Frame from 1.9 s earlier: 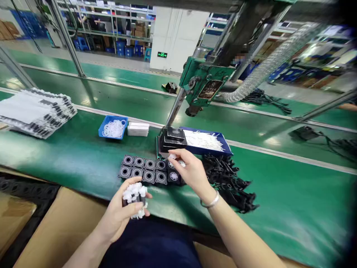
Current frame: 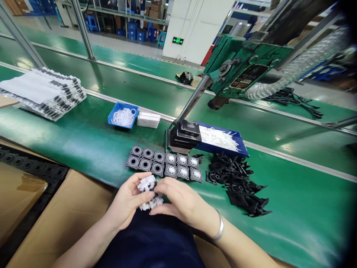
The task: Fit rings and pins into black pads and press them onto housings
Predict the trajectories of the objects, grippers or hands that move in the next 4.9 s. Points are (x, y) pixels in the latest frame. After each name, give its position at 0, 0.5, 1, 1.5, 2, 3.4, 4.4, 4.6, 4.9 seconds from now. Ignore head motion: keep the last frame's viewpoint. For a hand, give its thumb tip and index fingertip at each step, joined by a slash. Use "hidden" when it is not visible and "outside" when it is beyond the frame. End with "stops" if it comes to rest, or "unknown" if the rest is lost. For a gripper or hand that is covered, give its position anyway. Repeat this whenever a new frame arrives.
bunch of white impeller rotors: (149, 193) (144, 187) (130, 184) (132, 185) (133, 185) (124, 182) (116, 176) (115, 178) (120, 184)
white impeller rotor: hidden (155, 191) (164, 155) (158, 157) stops
white impeller rotor: hidden hidden hidden (143, 186) (152, 179) (156, 169) stops
white impeller rotor: hidden hidden hidden hidden hidden (154, 150) (145, 153) stops
left hand: (155, 192)/(150, 175) (151, 194)/(144, 174) (137, 181)/(134, 167) (140, 187)/(138, 170) (143, 187)/(138, 168) (130, 182)/(132, 170) (122, 176)/(123, 164) (123, 178)/(125, 167) (131, 191)/(127, 169)
right hand: (151, 217)/(153, 195) (153, 204)/(156, 195) (165, 155)/(161, 152) (141, 199)/(141, 177) (155, 183)/(155, 171) (152, 150)/(151, 148) (150, 163)/(144, 158) (143, 169)/(134, 162) (124, 188)/(120, 175)

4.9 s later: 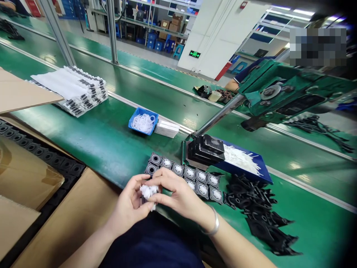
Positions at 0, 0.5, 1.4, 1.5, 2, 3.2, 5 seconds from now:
bunch of white impeller rotors: (149, 194) (138, 189) (132, 184) (130, 182) (138, 187) (124, 126) (124, 126)
white impeller rotor: hidden (165, 158) (155, 154) stops
white impeller rotor: hidden hidden (156, 176) (159, 169) hidden hidden (151, 163)
left hand: (155, 202)/(150, 178) (141, 189)/(143, 177) (135, 181)/(132, 172) (134, 180)/(130, 170) (145, 192)/(139, 177) (170, 178)/(180, 158) unknown
right hand: (151, 199)/(145, 184) (164, 160)/(162, 156) (157, 178)/(155, 171) (161, 172)/(157, 165) (146, 200)/(142, 172) (193, 193)/(200, 166) (245, 157)/(245, 154)

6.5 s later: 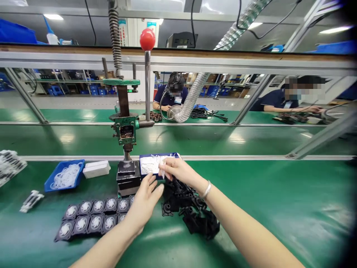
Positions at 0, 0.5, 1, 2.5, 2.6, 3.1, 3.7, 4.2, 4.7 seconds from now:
bunch of thin white pins: (162, 168) (154, 188) (152, 193) (127, 248) (128, 247) (127, 238) (129, 238) (127, 238) (116, 237)
left hand: (164, 185)/(156, 173) (161, 184)/(162, 183) (157, 188)/(161, 192) (133, 245)/(138, 260) (133, 243)/(137, 259) (131, 235)/(137, 250) (130, 236)/(138, 245) (130, 236)/(137, 249) (120, 234)/(126, 249)
right hand: (158, 165)/(160, 174) (158, 194)/(158, 201) (164, 201)/(156, 201) (139, 191)/(137, 189) (135, 192)/(134, 192) (132, 199)/(136, 201) (134, 198)/(130, 195) (117, 203)/(112, 195) (110, 202)/(106, 199)

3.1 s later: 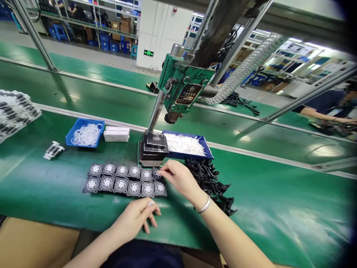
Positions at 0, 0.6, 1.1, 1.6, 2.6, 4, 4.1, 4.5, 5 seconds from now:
bunch of thin white pins: (151, 204) (151, 203) (149, 203) (141, 202) (146, 210) (146, 211) (144, 212) (139, 204) (139, 205)
thin white pin: hidden hidden hidden hidden hidden (149, 211) (147, 210) (147, 172) hidden
left hand: (157, 203)/(159, 214) (154, 203)/(159, 211) (155, 204)/(158, 213) (148, 201)/(150, 212) (153, 212)/(155, 226) (151, 215)/(153, 229) (148, 213)/(152, 226) (144, 205)/(145, 214) (144, 207)/(145, 215)
right hand: (157, 172)/(162, 175) (161, 171)/(154, 167) (146, 173)/(139, 164) (136, 170)/(130, 166) (162, 208)/(160, 212) (149, 213)/(150, 216) (150, 209)/(151, 212) (152, 171)/(147, 170) (152, 183)/(153, 175)

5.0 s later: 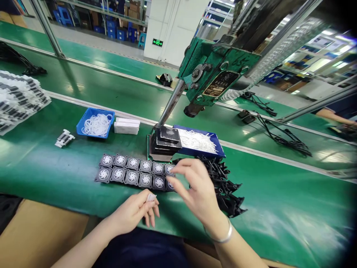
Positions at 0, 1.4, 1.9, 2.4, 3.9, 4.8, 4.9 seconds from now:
bunch of thin white pins: (151, 198) (154, 227) (157, 214) (157, 215) (146, 212) (138, 201) (138, 202)
thin white pin: hidden hidden hidden hidden (149, 210) (145, 160) (144, 162)
left hand: (156, 201)/(156, 208) (153, 220)/(161, 222) (154, 206)/(156, 203) (153, 207)/(157, 205) (149, 216)/(150, 227) (140, 200)/(146, 210) (140, 201)/(147, 210)
right hand: (166, 178)/(168, 170) (165, 178)/(163, 179) (168, 194)/(162, 189) (170, 194)/(162, 188) (147, 213)/(152, 213) (148, 161)/(144, 159) (145, 162)/(145, 163)

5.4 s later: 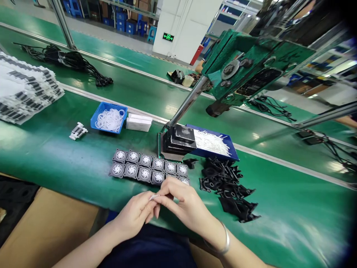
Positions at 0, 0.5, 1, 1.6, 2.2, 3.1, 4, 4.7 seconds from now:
bunch of thin white pins: (152, 198) (147, 193) (148, 193) (139, 188) (140, 192) (130, 187) (136, 191) (128, 186)
thin white pin: (155, 197) (161, 175) hidden hidden hidden hidden hidden hidden
thin white pin: hidden hidden hidden hidden hidden hidden (137, 190) (132, 152)
left hand: (157, 199)/(155, 217) (150, 194)/(156, 198) (150, 194)/(157, 201) (141, 188)/(148, 195) (144, 191)/(151, 196) (134, 188)/(141, 191) (137, 192)/(142, 204) (130, 186)/(139, 191)
right hand: (157, 198)/(159, 204) (168, 175)/(163, 173) (167, 181)/(170, 170) (155, 157)/(151, 157) (148, 155)/(154, 151) (151, 171)/(145, 170) (138, 190)/(135, 186) (136, 149)/(133, 151)

